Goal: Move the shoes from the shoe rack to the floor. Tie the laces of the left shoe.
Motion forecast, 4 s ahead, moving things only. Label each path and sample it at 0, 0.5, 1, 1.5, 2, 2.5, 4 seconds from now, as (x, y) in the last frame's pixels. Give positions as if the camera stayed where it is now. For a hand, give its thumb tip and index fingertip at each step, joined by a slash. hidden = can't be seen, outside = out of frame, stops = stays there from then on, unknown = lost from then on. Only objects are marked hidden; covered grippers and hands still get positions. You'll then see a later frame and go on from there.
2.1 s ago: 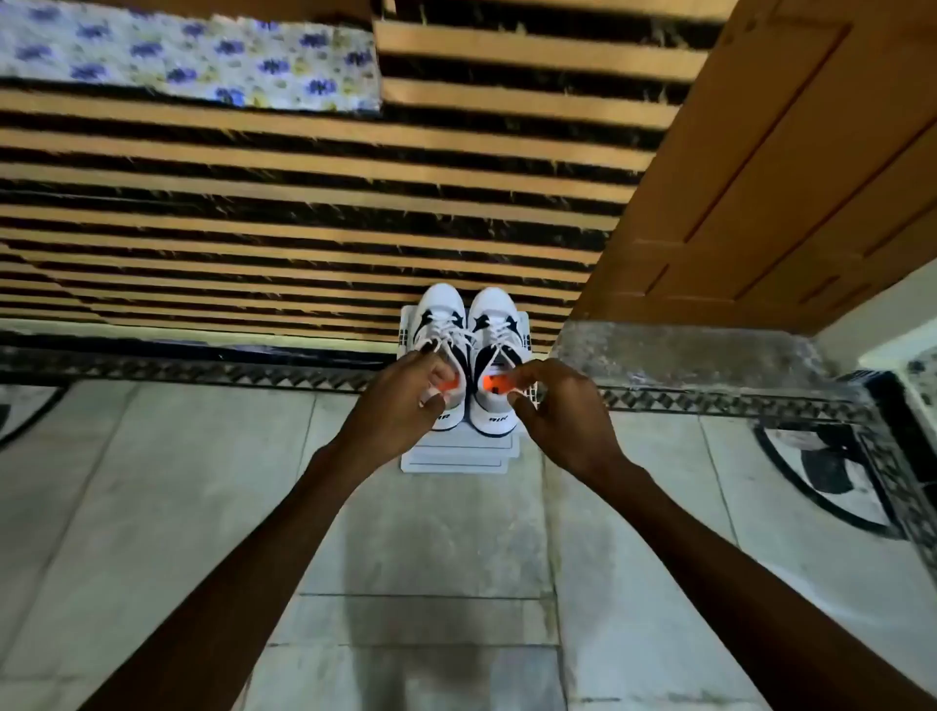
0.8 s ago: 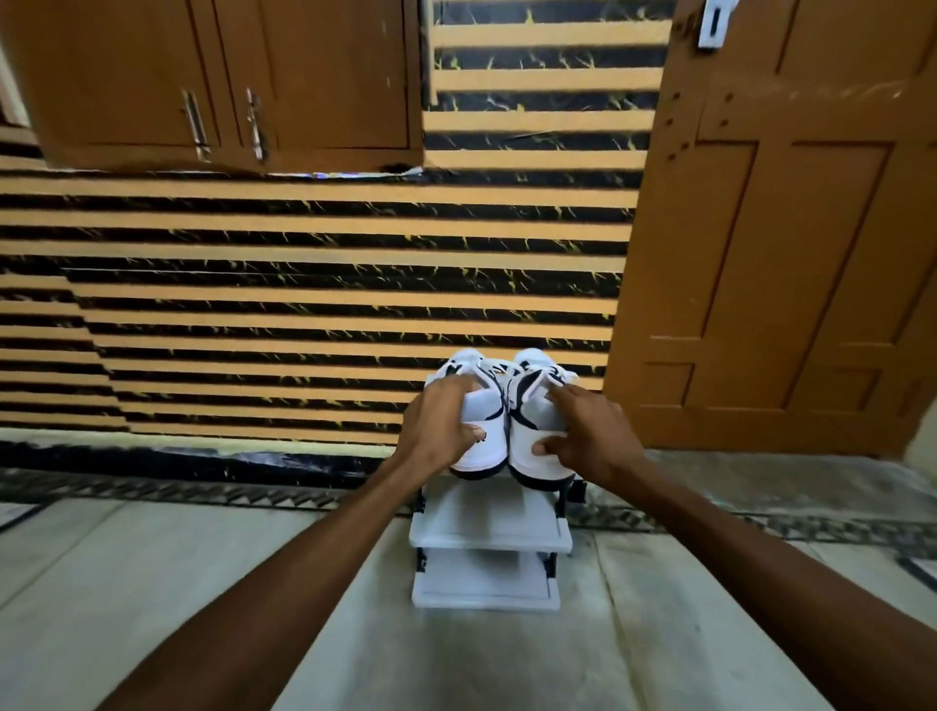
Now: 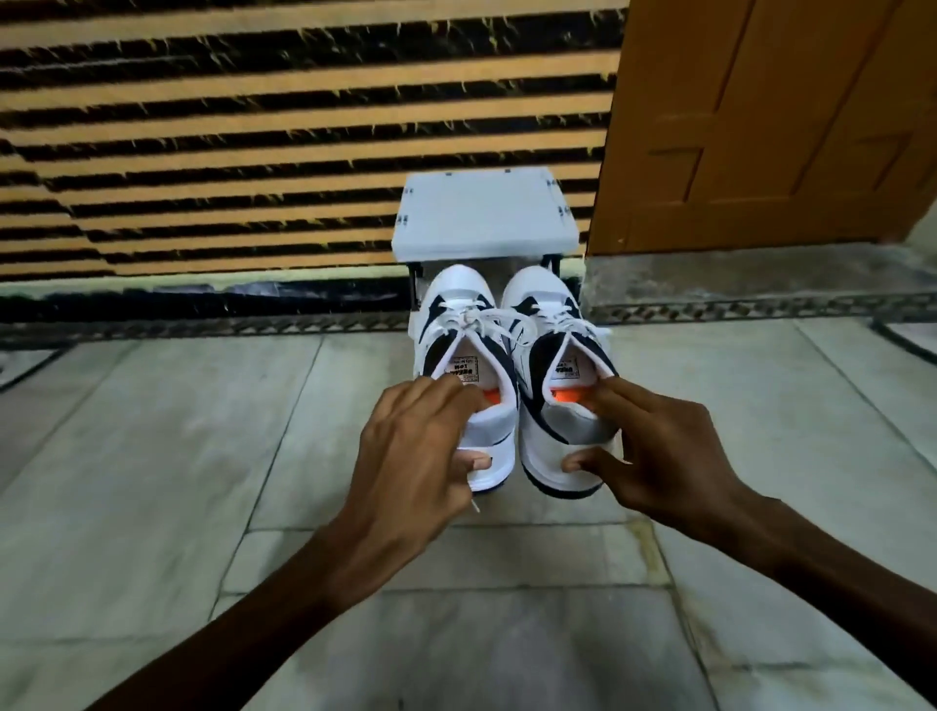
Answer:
white and black sneaker: (466, 375) (468, 453) (466, 448) (459, 460) (458, 464) (450, 480) (438, 473)
white and black sneaker: (556, 377) (533, 454) (530, 446) (528, 456) stops
left hand: (482, 458)/(482, 413) (475, 523)/(482, 478) (477, 531)/(477, 497) (485, 530)/(474, 508) (451, 474)/(441, 449) (450, 461)/(439, 453) (438, 380)/(435, 383)
right hand: (568, 458)/(568, 400) (530, 515)/(528, 470) (536, 518)/(529, 476) (526, 522)/(527, 490) (481, 469)/(486, 461) (463, 466)/(472, 468) (484, 407)/(479, 431)

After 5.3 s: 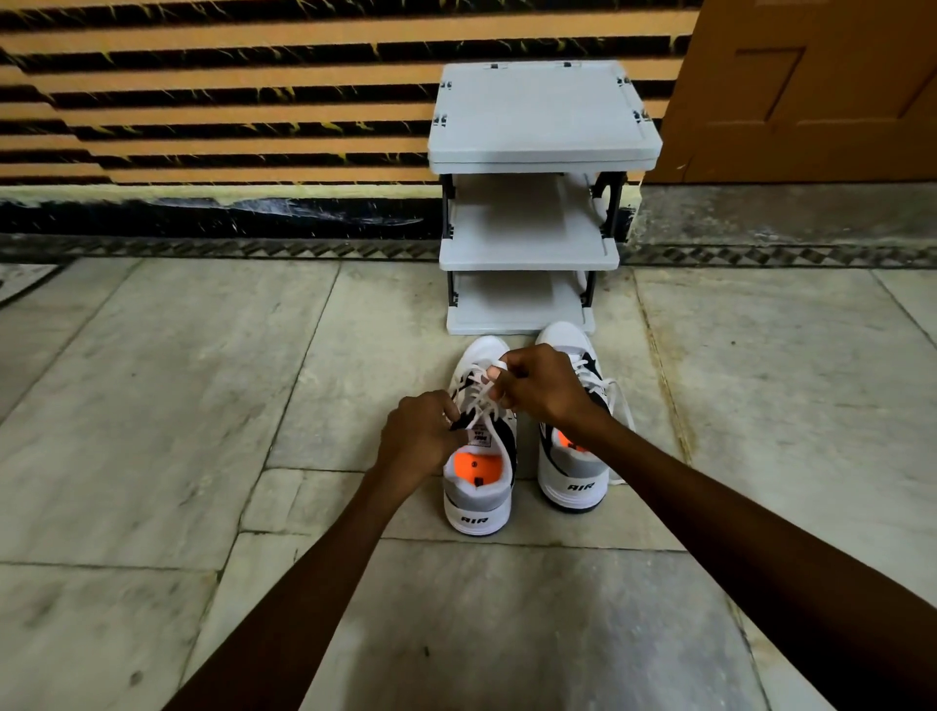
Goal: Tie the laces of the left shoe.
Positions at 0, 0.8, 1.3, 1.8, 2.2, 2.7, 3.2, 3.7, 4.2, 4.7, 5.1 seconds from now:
left hand: (469, 430)/(458, 421) (486, 413)/(468, 383) (476, 376)/(474, 369) (481, 390)/(476, 355) (488, 383)/(484, 368) (439, 387)/(458, 374) (385, 406)/(385, 395) (466, 414)/(468, 413) (431, 408)/(442, 401) (428, 413)/(428, 402) (428, 411)/(432, 407)
right hand: (490, 369)/(497, 392) (505, 352)/(495, 370) (498, 355)/(488, 372) (505, 363)/(496, 375) (508, 364)/(498, 376) (512, 369)/(502, 380) (560, 376)/(563, 383) (518, 400)/(505, 389) (506, 418)/(514, 413) (520, 420)/(529, 413) (527, 418)/(532, 417)

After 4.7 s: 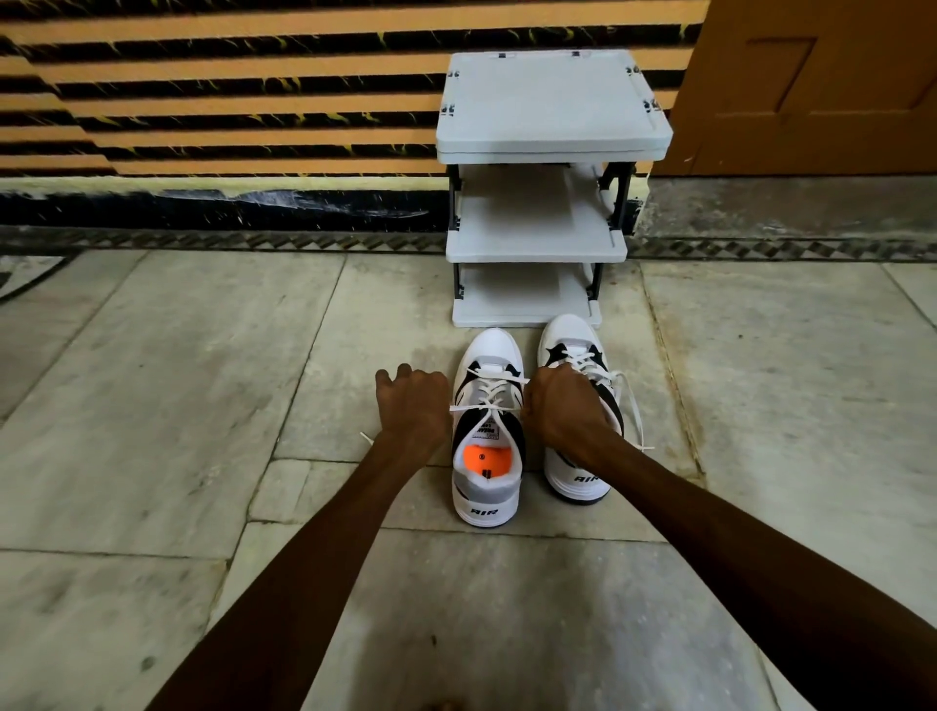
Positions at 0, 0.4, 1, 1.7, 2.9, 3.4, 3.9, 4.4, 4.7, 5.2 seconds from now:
left hand: (435, 404)/(434, 393) (435, 403)/(439, 399) (471, 357)/(478, 356) (478, 364)/(478, 351) (485, 389)/(498, 348) (496, 398)/(497, 360) (481, 390)/(480, 361) (480, 371)/(497, 375) (469, 363)/(488, 376) (476, 377)/(480, 373)
right hand: (526, 412)/(536, 405) (534, 410)/(539, 409) (511, 367)/(502, 371) (498, 345)/(492, 356) (498, 382)/(494, 367) (485, 382)/(507, 355) (491, 387)/(491, 352) (506, 392)/(507, 372) (505, 386)/(507, 383) (503, 376)/(509, 380)

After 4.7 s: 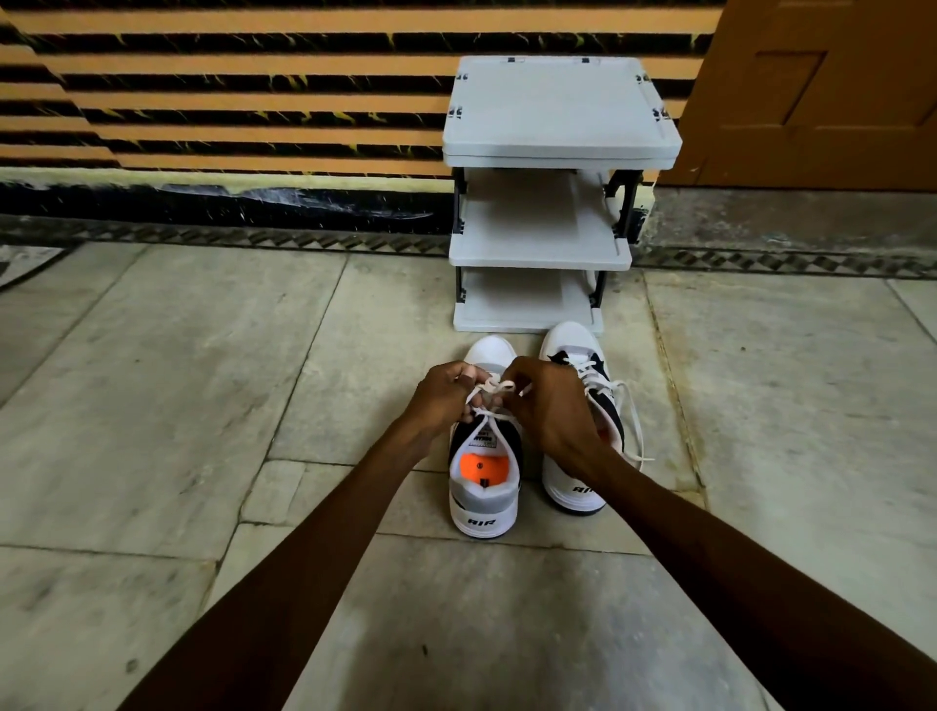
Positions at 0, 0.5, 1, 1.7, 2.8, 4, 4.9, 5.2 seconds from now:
left hand: (469, 369)/(488, 382) (477, 383)/(480, 379) (467, 385)/(473, 383) (475, 389)/(488, 392) (485, 387)/(484, 383) (482, 388)/(484, 387) (475, 395)/(457, 355) (470, 394)/(482, 377)
right hand: (505, 393)/(507, 390) (503, 382)/(509, 386) (509, 391)/(507, 388) (483, 397)/(479, 385) (506, 388)/(508, 380) (497, 389)/(493, 379) (481, 404)/(482, 380) (512, 412)/(478, 370)

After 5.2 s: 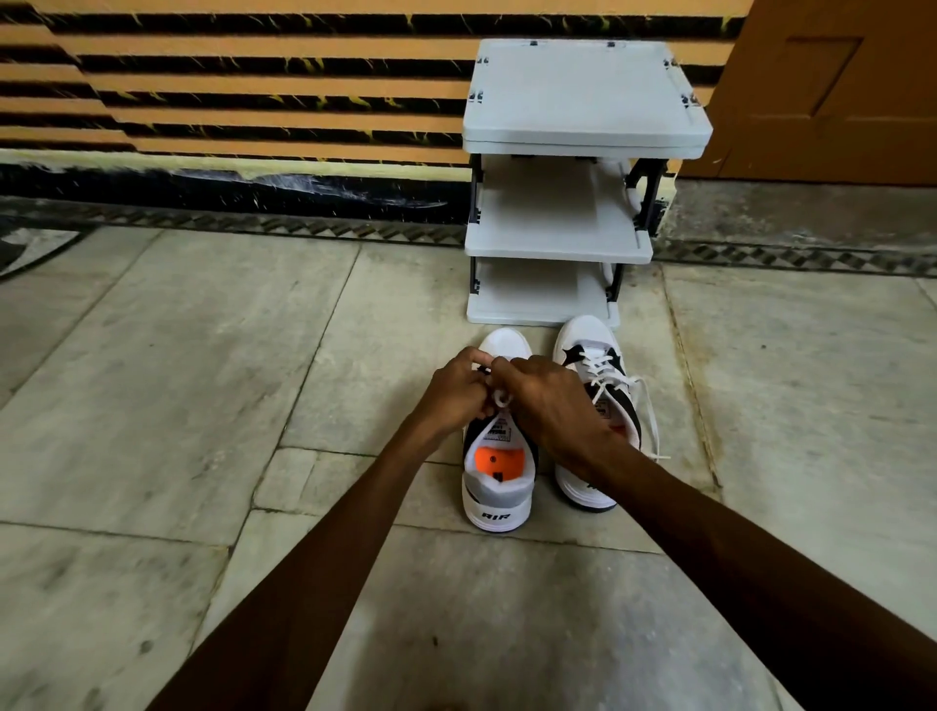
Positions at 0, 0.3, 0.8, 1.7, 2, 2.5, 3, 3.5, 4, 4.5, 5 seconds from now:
white and black sneaker: (499, 430) (499, 429) (499, 429) (500, 430) (501, 429) (501, 429) (500, 436) (501, 435) (501, 434) (500, 435) (501, 409)
left hand: (485, 387)/(498, 369) (490, 364)/(511, 377) (497, 374)/(500, 366) (467, 375)/(459, 374) (470, 361)/(459, 369) (470, 357)/(481, 378) (493, 362)/(483, 390) (486, 360)/(477, 385) (484, 365)/(475, 388) (494, 390)/(471, 399) (509, 423)/(474, 380)
right hand: (528, 406)/(495, 363) (513, 398)/(495, 374) (519, 399)/(506, 382) (519, 387)/(519, 386) (518, 386)/(509, 377) (536, 355)/(524, 380) (511, 389)/(520, 422) (516, 399)/(521, 427) (512, 408)/(522, 435) (505, 448)/(528, 416) (519, 400)/(523, 398)

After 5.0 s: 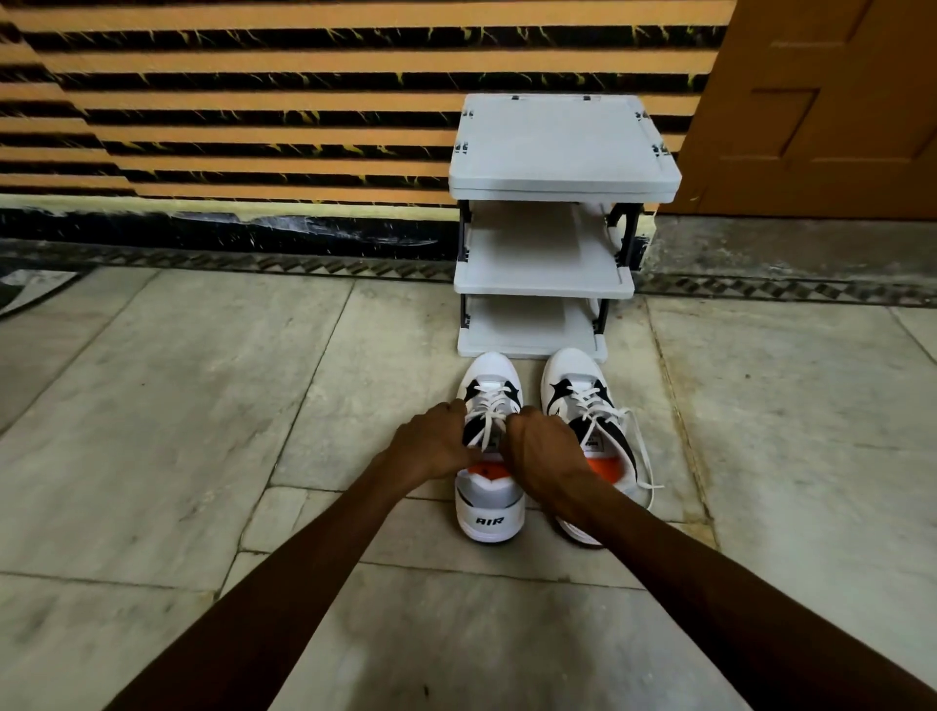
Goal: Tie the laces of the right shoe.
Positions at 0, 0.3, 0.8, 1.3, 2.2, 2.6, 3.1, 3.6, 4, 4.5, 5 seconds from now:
white and black sneaker: (586, 441) (586, 441) (590, 443) (596, 467) (602, 476) (594, 476) (591, 476) (592, 477) (591, 477) (594, 477) (600, 480)
left hand: (498, 459)/(463, 416) (478, 442)/(453, 412) (558, 425)/(553, 421) (583, 477)/(577, 428) (579, 352)/(586, 394) (584, 402)/(564, 372) (590, 440)/(584, 441) (576, 395)/(594, 405) (577, 429)/(593, 419) (600, 411)/(599, 423) (604, 379)/(604, 388)
right hand: (507, 435)/(512, 433) (493, 425)/(502, 422) (605, 427)/(611, 415) (608, 491)/(625, 469) (595, 440)/(603, 453) (598, 439)/(604, 454) (605, 427)/(597, 438) (583, 420)/(590, 449) (597, 413)/(601, 442) (607, 412)/(611, 430) (603, 436)/(603, 431)

